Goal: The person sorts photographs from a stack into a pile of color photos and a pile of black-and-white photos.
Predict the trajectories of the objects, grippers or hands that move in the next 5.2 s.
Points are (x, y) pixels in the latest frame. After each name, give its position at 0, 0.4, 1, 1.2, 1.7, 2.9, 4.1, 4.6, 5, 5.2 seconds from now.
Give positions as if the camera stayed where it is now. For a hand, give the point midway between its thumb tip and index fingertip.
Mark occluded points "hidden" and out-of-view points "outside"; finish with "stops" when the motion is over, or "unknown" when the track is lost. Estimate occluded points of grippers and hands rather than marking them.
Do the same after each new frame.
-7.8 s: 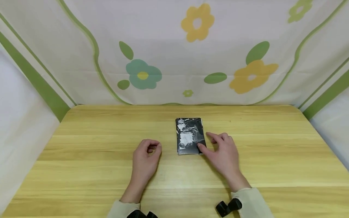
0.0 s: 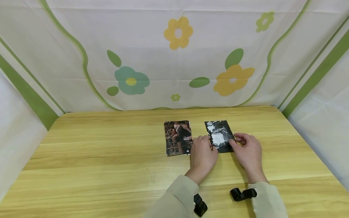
left hand: (213, 144) (213, 143) (206, 145) (192, 146) (164, 147) (167, 148) stops
right hand: (234, 138) (234, 139) (234, 139) (234, 139) (219, 136) (190, 143) stops

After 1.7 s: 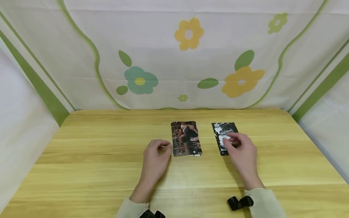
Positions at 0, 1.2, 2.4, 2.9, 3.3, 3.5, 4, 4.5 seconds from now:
right hand: (226, 138) (197, 144) stops

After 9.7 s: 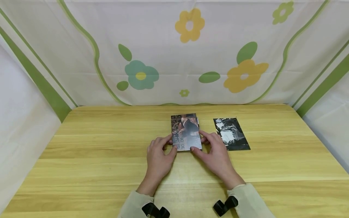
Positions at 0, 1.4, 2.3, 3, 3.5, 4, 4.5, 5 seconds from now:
brown-toned color photograph: (185, 132) (173, 132) (142, 132) stops
left hand: (174, 142) (159, 140) (126, 138) (129, 140) stops
right hand: (195, 140) (184, 141) (151, 141) (152, 143) (152, 144) (151, 146) stops

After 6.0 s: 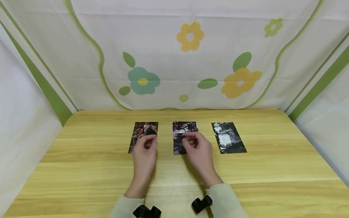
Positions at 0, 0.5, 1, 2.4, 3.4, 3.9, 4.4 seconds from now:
left hand: (155, 140) (175, 147) (176, 148) (176, 147) stops
right hand: (183, 139) (200, 139) (200, 139) (195, 141) stops

